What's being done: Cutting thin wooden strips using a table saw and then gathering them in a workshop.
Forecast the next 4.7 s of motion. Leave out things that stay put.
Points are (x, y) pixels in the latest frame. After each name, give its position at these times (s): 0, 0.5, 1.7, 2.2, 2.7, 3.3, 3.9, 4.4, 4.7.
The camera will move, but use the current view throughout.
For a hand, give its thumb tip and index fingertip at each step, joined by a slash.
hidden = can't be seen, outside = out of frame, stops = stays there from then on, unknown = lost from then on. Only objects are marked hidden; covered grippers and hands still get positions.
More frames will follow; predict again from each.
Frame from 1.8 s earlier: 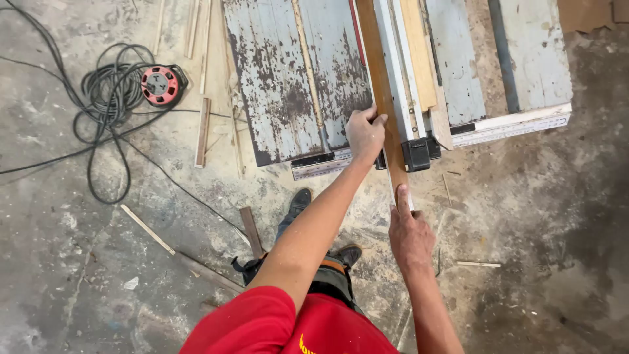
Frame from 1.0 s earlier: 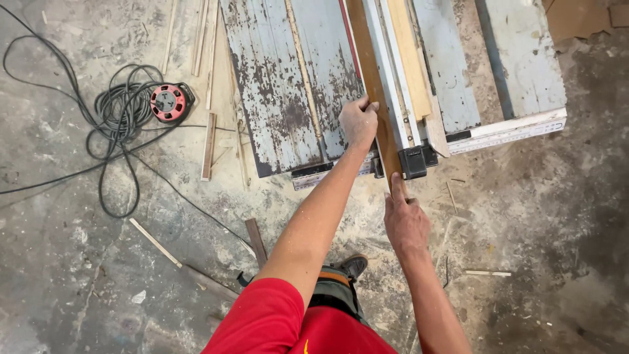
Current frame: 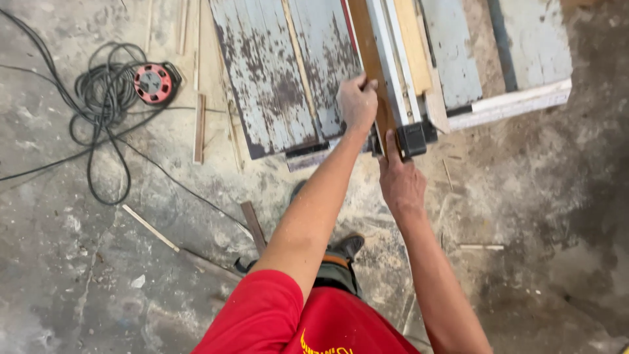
long brown wooden board: (376, 84) (399, 164) (379, 110) (382, 108) (383, 103) (383, 105) (403, 168) (395, 161) (390, 139)
left hand: (375, 83)/(365, 79) (380, 87)/(375, 83) (375, 98)/(365, 88) (375, 87)/(368, 77) (377, 75)/(365, 66) (381, 96)/(368, 84) (384, 96)/(372, 88) (375, 84)/(363, 75) (374, 78)/(367, 70)
right hand: (382, 160)/(391, 132) (404, 248)/(416, 222) (392, 218)/(401, 191) (390, 206)/(400, 179) (390, 191)/(401, 166) (388, 180)/(400, 154) (422, 289)/(413, 217) (430, 273)/(411, 228) (433, 261)/(407, 219)

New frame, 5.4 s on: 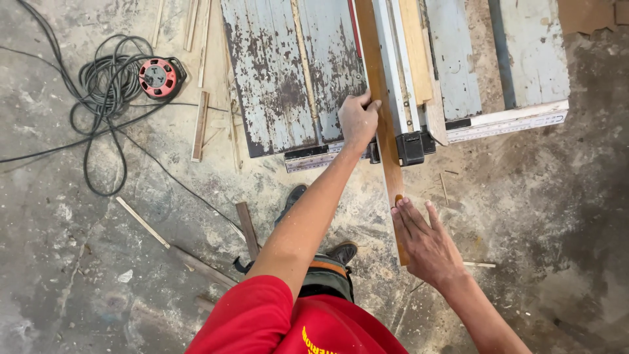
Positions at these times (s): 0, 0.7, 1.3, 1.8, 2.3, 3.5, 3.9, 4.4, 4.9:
long brown wooden board: (386, 133) (387, 127) (385, 121) (386, 113) (388, 107) (385, 101) (383, 99) (381, 90) (379, 83)
left hand: (379, 99)/(371, 86) (377, 82)/(370, 71) (375, 71)/(365, 61) (381, 98)/(372, 90) (381, 84)/(374, 77) (381, 94)/(374, 80) (380, 93)/(379, 79) (380, 102)/(373, 86) (379, 92)/(369, 74)
right hand: (410, 249)/(394, 209) (411, 242)/(395, 192) (414, 221)/(392, 180) (408, 210)/(392, 167) (408, 193)/(393, 153) (405, 180)/(389, 135) (403, 175)/(385, 129) (402, 173)/(382, 115) (399, 156)/(379, 102)

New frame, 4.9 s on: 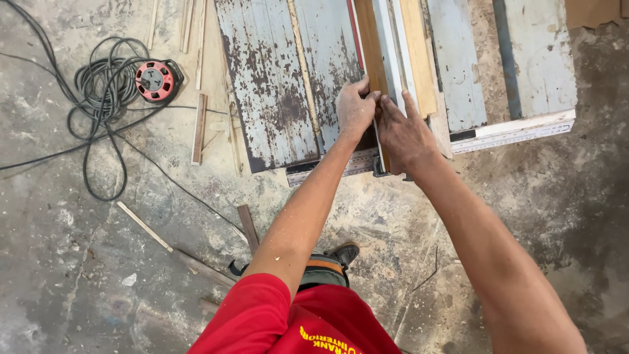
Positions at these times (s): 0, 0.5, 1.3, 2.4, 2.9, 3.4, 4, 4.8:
long brown wooden board: (378, 86) (379, 81) (376, 74) (381, 76) (380, 73) (382, 90) (381, 87) (382, 84)
white push stick: (440, 125) (440, 125) (440, 125) (440, 125) (455, 106) (425, 201) (405, 170) (399, 158)
left hand: (378, 94)/(367, 75) (376, 86)/(365, 70) (374, 115)/(372, 84) (387, 111)/(370, 76) (389, 109)/(370, 73) (388, 110)/(370, 75) (388, 107)/(369, 74) (386, 100)/(370, 68)
right hand: (401, 163)/(379, 107) (401, 163)/(379, 100) (397, 159)/(377, 90) (447, 111)/(463, 89) (457, 133)/(467, 129) (433, 238)/(444, 213) (416, 213)/(421, 181) (407, 204)/(414, 175)

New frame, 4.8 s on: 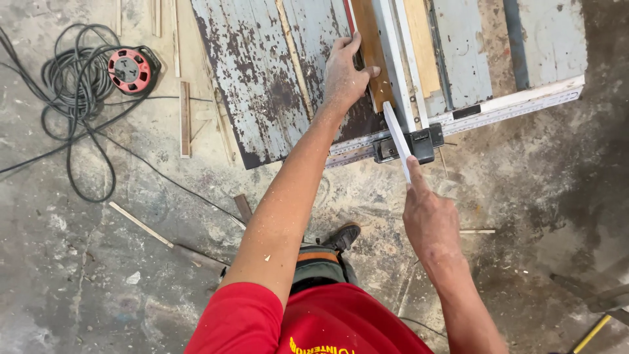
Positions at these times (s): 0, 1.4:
long brown wooden board: (374, 56) outside
white push stick: (399, 143) (375, 119)
left hand: (377, 73)/(357, 37) (360, 63)/(342, 25)
right hand: (410, 188)/(415, 156) (387, 172)/(397, 142)

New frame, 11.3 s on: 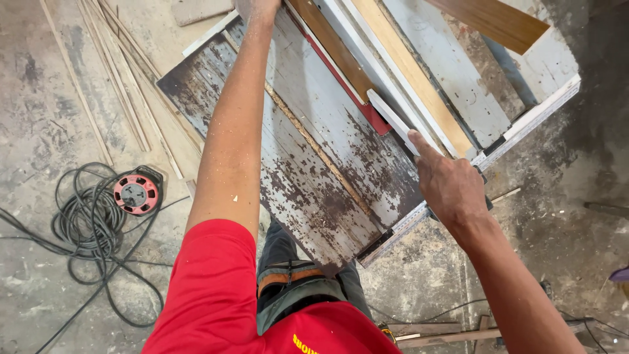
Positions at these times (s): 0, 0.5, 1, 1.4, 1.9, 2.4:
long brown wooden board: (334, 49) (330, 45) (331, 47) (330, 44) (321, 33) (305, 1)
white push stick: (395, 122) (394, 119) (393, 116) (393, 117) (391, 115) (405, 107)
thin pale wooden strip: hidden (323, 53) (323, 52) (323, 49) (317, 50) outside
right hand: (418, 160)/(417, 134) (417, 158)/(414, 131) (420, 156)/(416, 129) (419, 154)/(415, 130) (421, 151)/(412, 124) (429, 139)/(419, 111)

